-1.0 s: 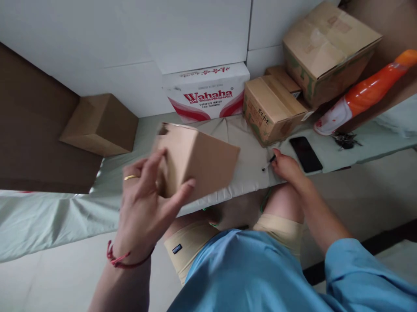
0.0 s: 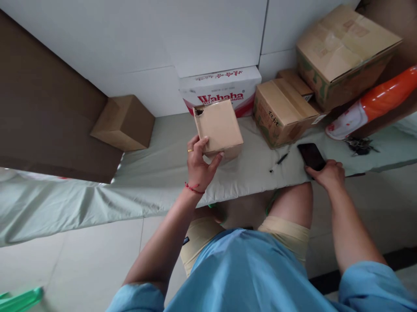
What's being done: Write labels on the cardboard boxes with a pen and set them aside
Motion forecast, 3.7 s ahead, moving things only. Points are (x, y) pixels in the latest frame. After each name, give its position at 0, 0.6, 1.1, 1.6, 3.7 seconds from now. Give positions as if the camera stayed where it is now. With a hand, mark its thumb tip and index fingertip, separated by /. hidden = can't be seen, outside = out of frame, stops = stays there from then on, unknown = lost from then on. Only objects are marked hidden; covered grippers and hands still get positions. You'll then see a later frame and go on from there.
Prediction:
cardboard box with a large corner hole: (219, 129) (234, 129) (245, 116) (244, 116) (265, 57)
black smartphone: (312, 157) (281, 153) (231, 129) (230, 135) (320, 163)
left hand: (221, 154)/(207, 139) (232, 157)/(222, 141) (223, 154)/(224, 145) (223, 154)/(219, 145) (280, 77)/(251, 66)
right hand: (306, 168)/(325, 163) (271, 172)/(279, 148) (221, 153)/(245, 125) (216, 157)/(245, 129) (305, 198)/(307, 192)

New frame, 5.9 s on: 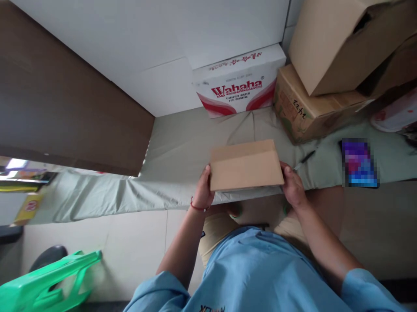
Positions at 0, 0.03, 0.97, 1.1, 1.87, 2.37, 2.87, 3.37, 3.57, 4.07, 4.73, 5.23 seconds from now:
small taped cardboard box: (246, 166) (245, 166) (254, 164) (256, 162) (241, 169) (238, 171) (249, 171) (255, 172) (261, 191) (241, 183) (257, 163) (253, 178)
left hand: (210, 164)/(218, 165) (209, 167)/(217, 166) (221, 200)/(218, 178) (237, 208)/(233, 182) unknown

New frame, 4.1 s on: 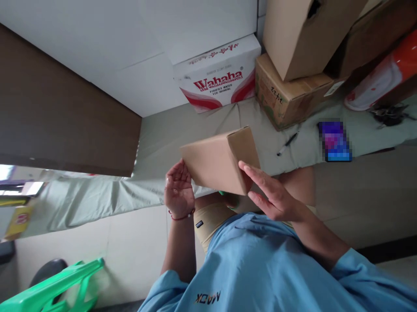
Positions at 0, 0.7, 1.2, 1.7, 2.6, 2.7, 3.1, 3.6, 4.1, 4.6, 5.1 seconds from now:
small taped cardboard box: (222, 160) (233, 137) (231, 149) (230, 161) (239, 156) (241, 159) (241, 160) (244, 171) (254, 164) (234, 166) (231, 166)
left hand: (168, 178)/(178, 166) (193, 177)/(197, 158) (217, 181)/(194, 159) unknown
right hand: (254, 194)/(249, 168) (270, 152)/(268, 133) (272, 162)/(269, 142) (235, 202)/(225, 185) (274, 174)/(278, 158) (284, 169)/(279, 156) (278, 177)/(281, 155) (298, 168)/(278, 157) (284, 175)/(288, 161) (272, 177)/(270, 152) (266, 164)/(263, 138)

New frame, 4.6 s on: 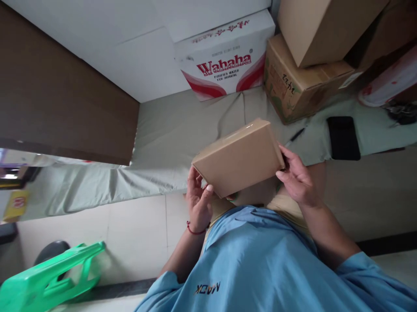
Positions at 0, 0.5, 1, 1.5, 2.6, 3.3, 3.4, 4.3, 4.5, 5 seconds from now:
small taped cardboard box: (239, 159) (235, 159) (241, 163) (242, 171) (248, 172) stops
pen: (295, 137) (295, 137) (295, 137) (293, 134) (248, 112) (245, 115) (246, 115) (256, 114) (256, 114) (264, 114)
left hand: (211, 185)/(199, 166) (204, 182)/(203, 174) (215, 174)/(218, 165) (237, 188)/(239, 173) (244, 141)/(252, 141) stops
right hand: (278, 173)/(278, 146) (273, 158)/(272, 130) (295, 133)/(287, 128) (299, 141)/(301, 141) (258, 126)/(259, 130) (261, 128)/(260, 133) (262, 129)/(261, 133) (263, 123)/(264, 126) (259, 124)/(260, 127) (270, 120)/(269, 122)

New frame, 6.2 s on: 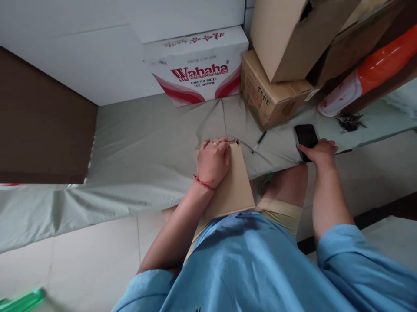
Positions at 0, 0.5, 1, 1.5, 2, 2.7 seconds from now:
black smartphone: (307, 142) (308, 152) (249, 153) (243, 160) (301, 158) (311, 141)
left hand: (224, 148)/(232, 149) (225, 148)/(232, 149) (225, 148)/(230, 151) (214, 144)/(214, 138) (191, 204)/(199, 213) (209, 203)/(210, 194)
right hand: (297, 147)/(317, 142) (296, 156)/(312, 151) (238, 170)/(259, 150) (231, 173)/(254, 155) (290, 164)/(306, 158) (277, 154)/(274, 151)

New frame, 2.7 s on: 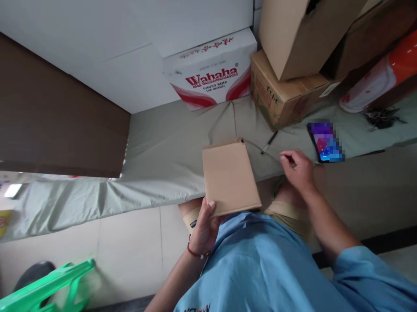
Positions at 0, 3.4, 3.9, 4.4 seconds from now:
cardboard box with a large corner hole: (304, 36) (304, 36) (308, 19) hidden
small taped cardboard box: (231, 178) (118, 118) stops
right hand: (287, 154)/(284, 152) (253, 149)/(247, 146) (284, 29)/outside unknown

